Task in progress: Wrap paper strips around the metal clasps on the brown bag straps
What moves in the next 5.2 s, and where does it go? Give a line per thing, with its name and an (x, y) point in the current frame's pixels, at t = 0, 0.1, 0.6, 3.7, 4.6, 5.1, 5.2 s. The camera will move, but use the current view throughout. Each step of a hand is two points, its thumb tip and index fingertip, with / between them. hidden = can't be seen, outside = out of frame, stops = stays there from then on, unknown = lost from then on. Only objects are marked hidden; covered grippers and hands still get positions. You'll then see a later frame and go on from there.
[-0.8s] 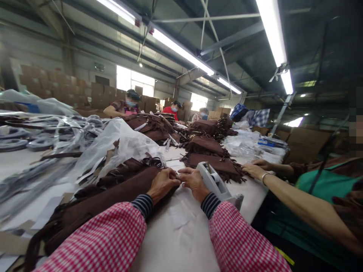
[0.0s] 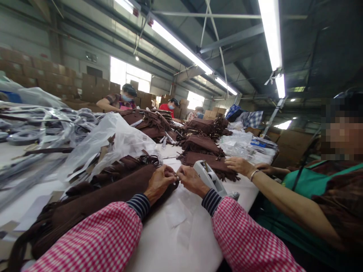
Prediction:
brown fringed bag: hidden hidden hidden (211, 145) (213, 132) (214, 126) (216, 122)
right hand: (178, 175)/(178, 178) (178, 175)/(178, 178) (177, 176)/(179, 178) (201, 184)/(199, 187) unknown

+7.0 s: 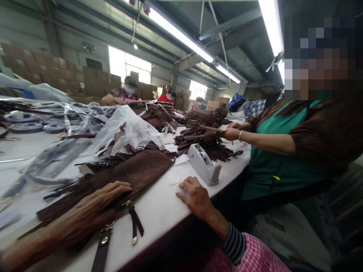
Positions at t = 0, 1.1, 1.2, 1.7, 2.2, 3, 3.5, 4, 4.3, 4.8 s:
brown fringed bag: (126, 178) (119, 182) (119, 182) (115, 182) (114, 183) (112, 182) (111, 182) (116, 176) (124, 177) (130, 176)
translucent white paper strip: (179, 187) (111, 220) (107, 218) (72, 236) (75, 229) (69, 242) (77, 241) (102, 225) (108, 222) (112, 220)
left hand: (116, 208)/(126, 188) (126, 202)/(118, 211) (116, 206)/(106, 220) (80, 228)/(68, 253) (84, 233)/(68, 245) (74, 241)/(70, 255) (78, 241)/(69, 256) (102, 226)/(97, 238) (109, 222)/(105, 231) (119, 217)/(108, 235)
right hand: (178, 193)/(179, 189) (142, 195)/(143, 198) (144, 204)/(137, 203) (113, 230)/(115, 228) (109, 226)/(114, 221) (106, 222)/(114, 218) (102, 230)/(112, 223) (106, 227)/(107, 215) (135, 213)/(128, 204) (125, 215)/(123, 214)

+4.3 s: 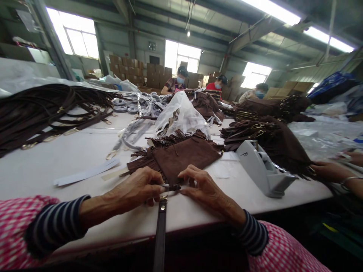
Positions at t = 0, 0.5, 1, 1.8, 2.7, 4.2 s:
brown fringed bag: (180, 157) (184, 157) (189, 158) (187, 158) (186, 160) (185, 160)
left hand: (167, 189)/(163, 195) (173, 189)/(165, 199) (162, 196)/(164, 194) (175, 196)/(165, 201) (164, 195)/(167, 202) (174, 188)/(166, 198)
right hand: (184, 191)/(179, 181) (176, 189)/(175, 188) (177, 190)/(176, 189) (179, 190)/(176, 190) (178, 194)/(175, 184) (173, 192)/(171, 190)

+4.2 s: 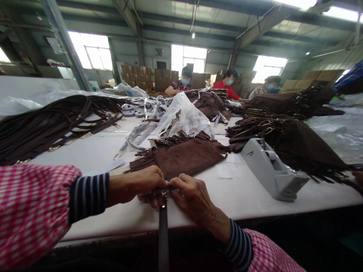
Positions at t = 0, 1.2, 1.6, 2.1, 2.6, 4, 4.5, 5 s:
brown fringed bag: (183, 159) (181, 159) (180, 158) (180, 157) (183, 158) hidden hidden (175, 161)
translucent white paper strip: (163, 190) (165, 190) (173, 189) (173, 186) (161, 189) hidden hidden (168, 190)
piece of clear tape: hidden hidden hidden hidden hidden hidden (301, 172) (300, 203)
left hand: (172, 187)/(164, 195) (169, 184)/(166, 191) (167, 183)/(162, 194) (153, 191)/(166, 194) (156, 173)/(148, 184) unknown
right hand: (173, 190)/(171, 188) (171, 190)/(170, 192) (169, 190)/(169, 190) (172, 188)/(169, 188) (170, 190)/(172, 193) (301, 172)/(300, 175) (306, 174)/(309, 175) (295, 200)/(312, 210)

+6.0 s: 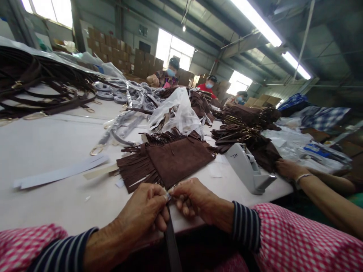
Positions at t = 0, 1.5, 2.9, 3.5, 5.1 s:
brown fringed bag: (173, 160) (198, 159) (188, 153) (191, 154) hidden
translucent white paper strip: (168, 196) (151, 198) hidden hidden (180, 196)
left hand: (173, 199)/(170, 209) (169, 193)/(158, 205) (150, 194)/(149, 200) (159, 189)/(151, 203) unknown
right hand: (170, 192)/(173, 199) (164, 185)/(168, 189) (166, 185)/(156, 187) (161, 181)/(160, 185) (221, 162)/(220, 161)

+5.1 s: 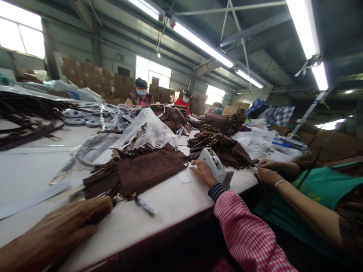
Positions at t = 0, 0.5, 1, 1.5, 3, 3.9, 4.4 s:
brown fringed bag: hidden (140, 167) (140, 167) (140, 167) (132, 173) (125, 174) (131, 172)
translucent white paper strip: (192, 166) (188, 164) (190, 160) (153, 174) outside outside (35, 240)
right hand: (192, 168)/(191, 167) (187, 165)/(190, 166) (196, 153)/(197, 154) (151, 167)/(152, 168) (60, 230)/(62, 231) (58, 234)/(54, 241) (56, 239)/(55, 240)

